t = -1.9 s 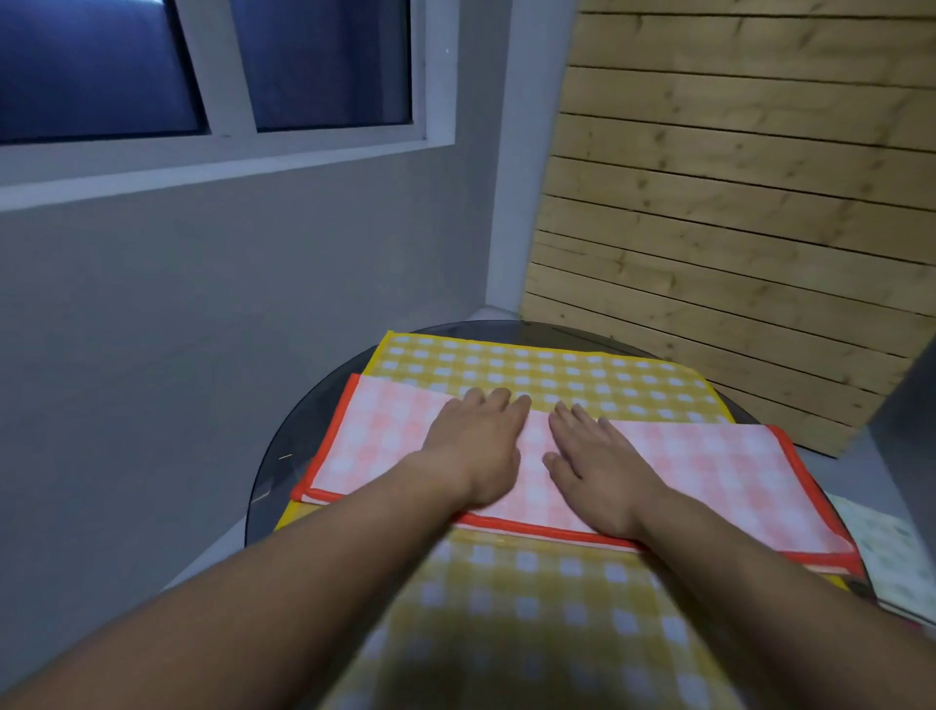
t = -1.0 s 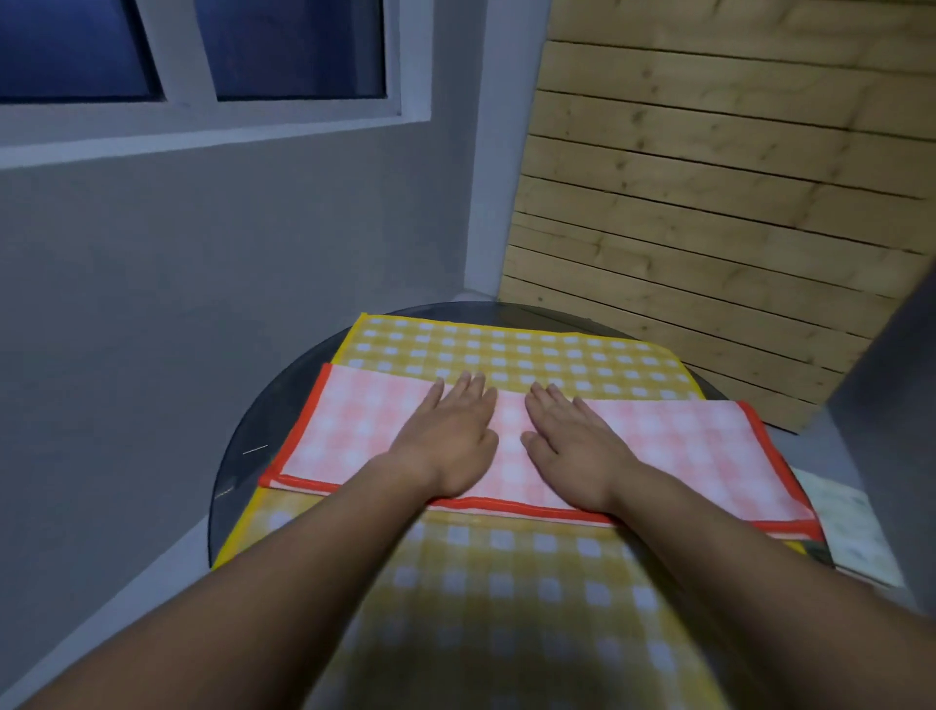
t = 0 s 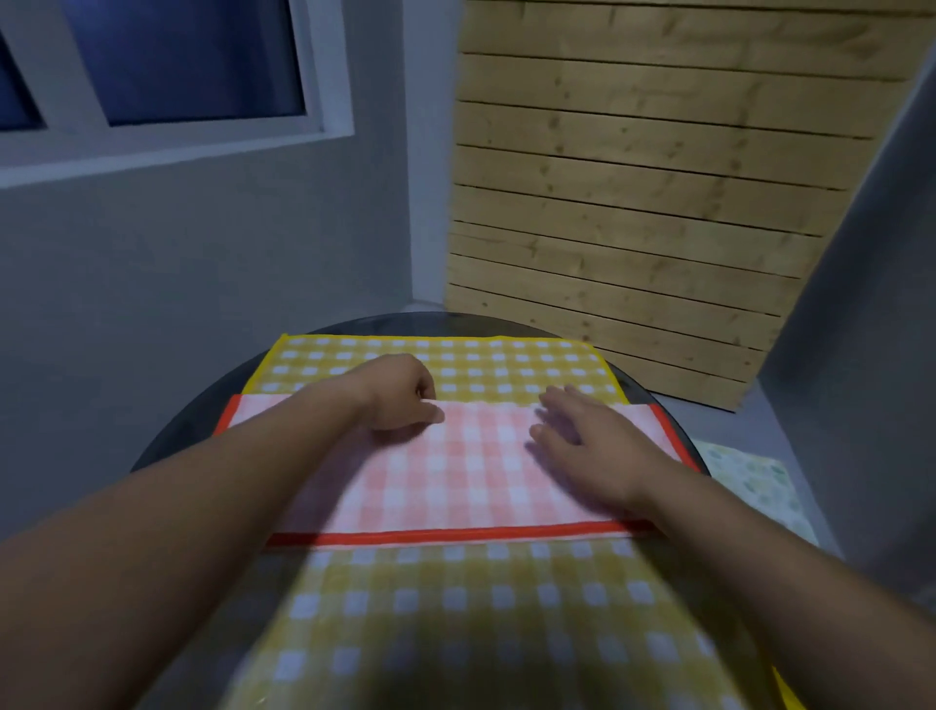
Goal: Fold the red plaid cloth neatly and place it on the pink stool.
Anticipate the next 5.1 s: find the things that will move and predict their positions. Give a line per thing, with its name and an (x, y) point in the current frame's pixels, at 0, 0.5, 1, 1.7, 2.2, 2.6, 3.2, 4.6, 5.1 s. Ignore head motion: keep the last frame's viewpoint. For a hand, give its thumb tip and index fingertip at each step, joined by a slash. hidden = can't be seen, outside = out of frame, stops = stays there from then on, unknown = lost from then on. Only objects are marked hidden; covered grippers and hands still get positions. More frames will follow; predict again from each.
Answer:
red and pink plaid cloth: (453, 468) (409, 490) (427, 550) (412, 604) (411, 602) (406, 590) (451, 487) (446, 441) (444, 440)
left hand: (441, 412)/(425, 412) (379, 414)/(358, 438) (398, 569)/(402, 490) outside outside outside (428, 430)/(421, 427) (393, 401)/(402, 390) (416, 461)/(410, 423)
right hand: (534, 425)/(541, 387) (472, 465)/(472, 459) (479, 606)/(483, 551) outside outside outside (511, 448)/(519, 452) (485, 404)/(485, 404) (483, 406)/(483, 408)

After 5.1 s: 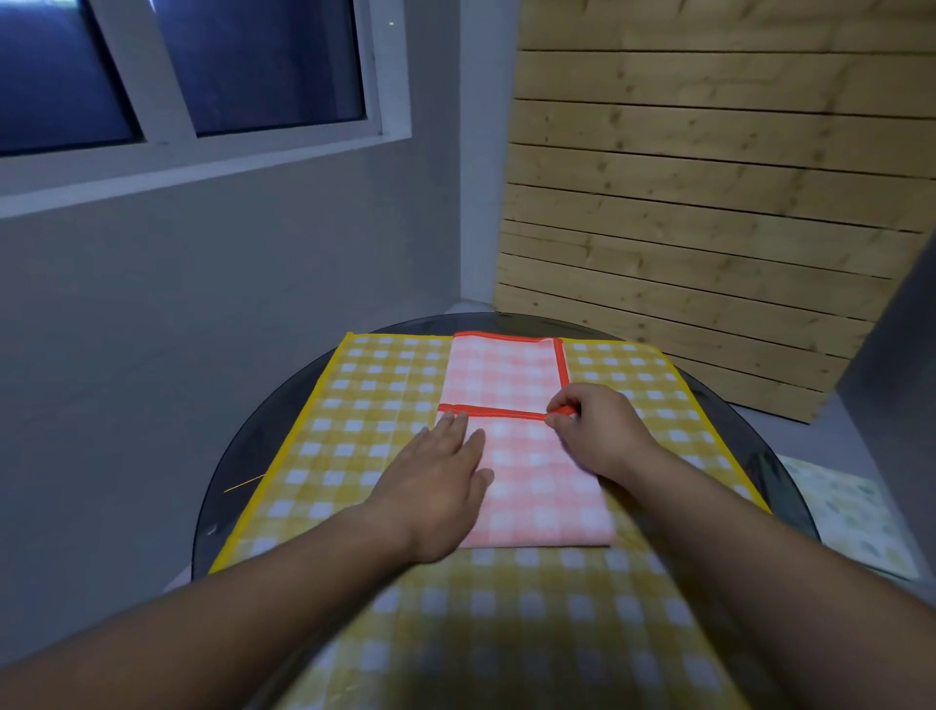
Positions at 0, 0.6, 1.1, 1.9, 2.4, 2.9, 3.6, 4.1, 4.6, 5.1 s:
red and pink plaid cloth: (512, 444) (507, 441) (507, 441) (504, 450) (501, 458) (522, 495) (513, 493) (513, 502) (514, 510) (514, 510)
left hand: (486, 463)/(477, 424) (486, 470)/(471, 420) (491, 473)/(475, 423) (477, 541)/(474, 518) (475, 522)/(482, 517) (480, 376)/(470, 360) (467, 449)/(434, 416) (463, 462)/(438, 443) (492, 490)/(470, 430) (485, 487)/(464, 429)
right hand: (550, 411)/(548, 412) (510, 492)/(520, 435) (550, 489)/(559, 431) (558, 547)/(560, 544) (581, 506)/(580, 524) (602, 427)/(593, 407) (560, 457)/(575, 418) (558, 463)/(556, 450) (543, 462)/(538, 437) (534, 477)/(554, 422)

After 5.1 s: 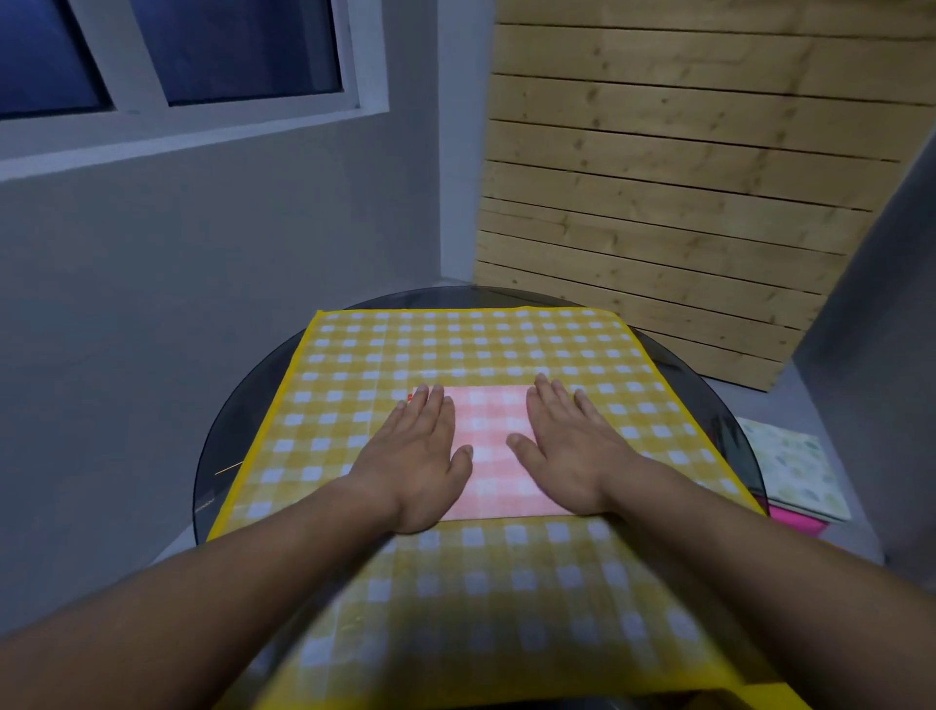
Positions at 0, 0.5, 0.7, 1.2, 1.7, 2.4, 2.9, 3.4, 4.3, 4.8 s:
red and pink plaid cloth: (488, 449) (488, 449) (488, 449) (488, 449) (501, 443) (784, 379) (864, 407) (812, 451) (793, 459) (796, 464)
left hand: (467, 442)/(448, 391) (471, 444)/(453, 384) (473, 434)/(449, 374) (458, 424)/(398, 381) (446, 438)/(401, 434) (690, 364)/(652, 346) (793, 387)/(770, 378) (773, 434)/(735, 428) (769, 457)/(754, 452) (813, 407)/(751, 399)
right hand: (512, 432)/(531, 384) (537, 423)/(557, 385) (534, 426)/(552, 398) (554, 411)/(576, 378) (561, 440)/(584, 436) (848, 378)/(856, 359) (916, 420)/(922, 420) (852, 453)/(858, 457) (835, 469)/(831, 468) (870, 441)/(873, 444)

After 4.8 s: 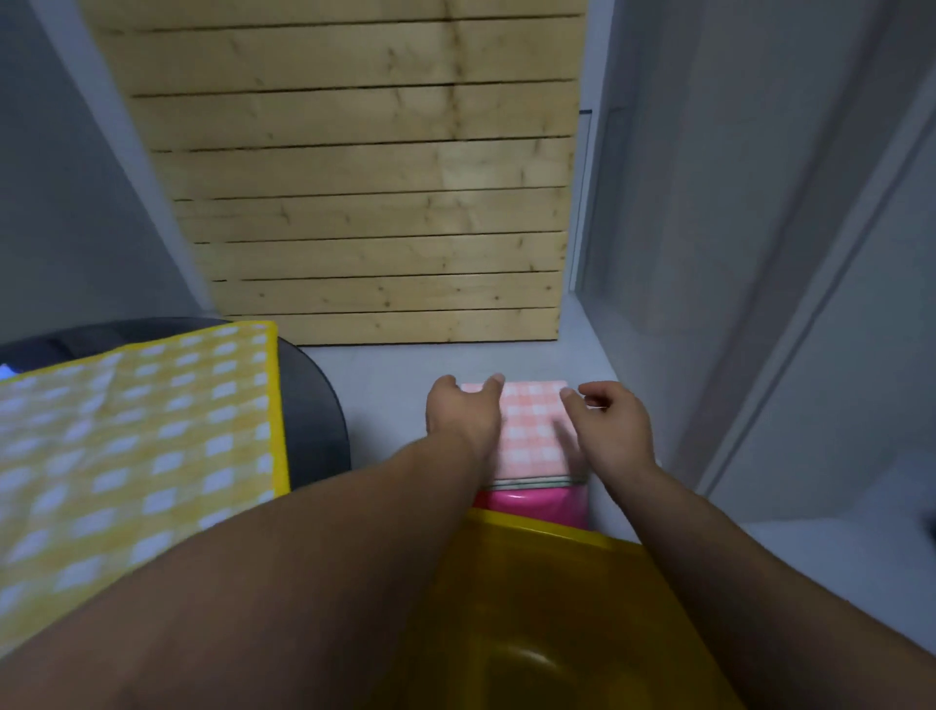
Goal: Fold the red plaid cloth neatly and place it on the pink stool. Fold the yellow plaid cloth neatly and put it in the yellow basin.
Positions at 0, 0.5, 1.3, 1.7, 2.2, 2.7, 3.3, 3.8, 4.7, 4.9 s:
yellow plaid cloth: (132, 447) (132, 447) (132, 447) hidden hidden hidden outside outside outside outside
left hand: (496, 369)/(450, 376) (34, 512)/(47, 528) unknown
right hand: (567, 387)/(578, 386) (182, 477)/(194, 491) unknown

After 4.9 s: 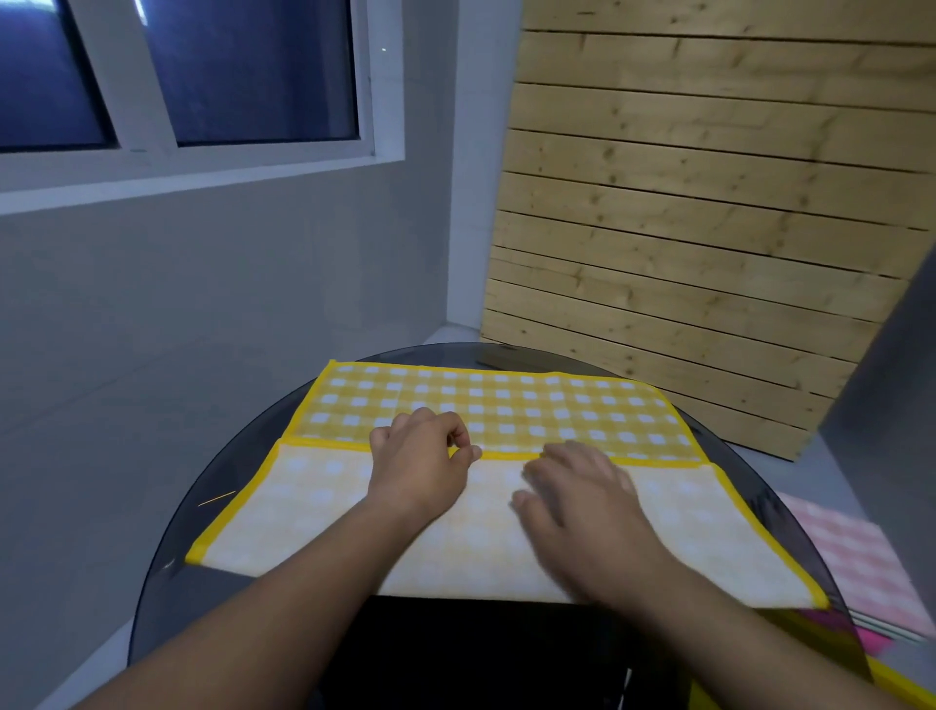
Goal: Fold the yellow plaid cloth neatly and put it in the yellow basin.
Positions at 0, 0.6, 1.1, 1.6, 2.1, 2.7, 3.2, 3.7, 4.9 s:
yellow plaid cloth: (500, 474) (499, 483) (499, 483) (499, 483) (499, 483) (498, 479) (498, 474) (525, 488) (508, 526)
left hand: (476, 434)/(464, 444) (482, 523)/(481, 478) (370, 510)/(323, 463) (480, 502)/(464, 450) (485, 503)/(468, 456) (491, 488)/(473, 459) (488, 490)/(469, 457) (523, 498)/(492, 491) (492, 597)/(486, 516)
right hand: (517, 489)/(521, 476) (504, 543)/(513, 480) (502, 544)/(511, 482) (501, 547)/(509, 483) (655, 473)/(667, 500) (542, 375)/(554, 368) (552, 355)/(557, 362) (588, 401)/(604, 420) (608, 598)/(594, 605)

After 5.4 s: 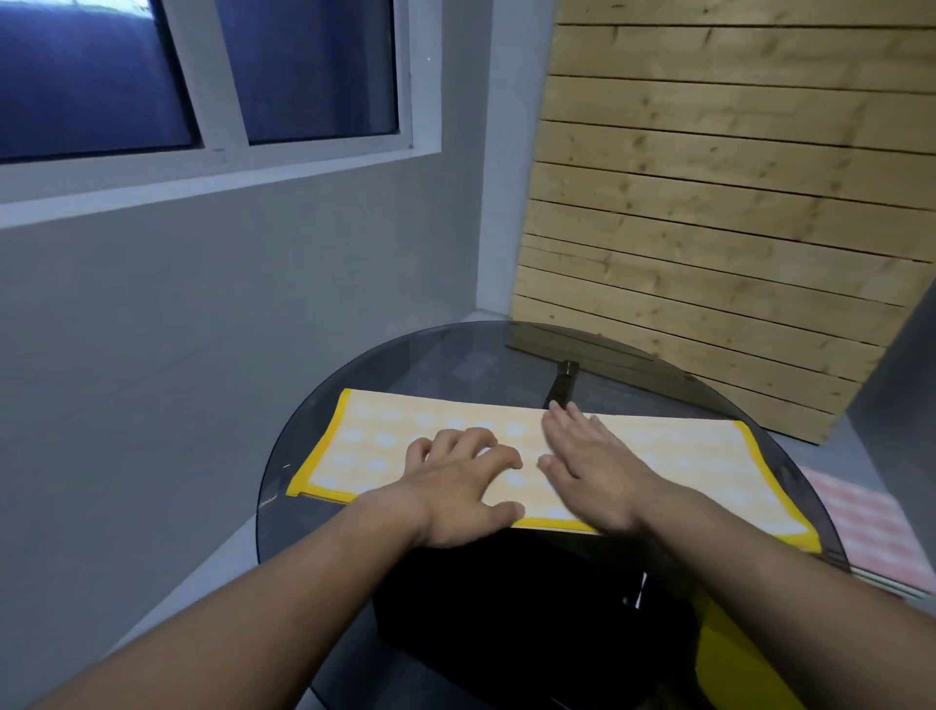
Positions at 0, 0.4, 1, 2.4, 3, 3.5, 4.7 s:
yellow plaid cloth: (535, 466) (535, 466) (535, 466) (545, 470) (536, 526) (545, 530) (547, 543)
left hand: (521, 497)/(523, 461) (513, 451)/(513, 415) (414, 413)/(372, 385) (550, 446)/(526, 415) (539, 512)/(472, 479) (549, 702)/(538, 652) outside
right hand: (541, 454)/(543, 408) (541, 455)/(543, 413) (543, 456)/(542, 414) (649, 453)/(641, 448) (592, 577)/(578, 556) (610, 662)/(589, 591) outside

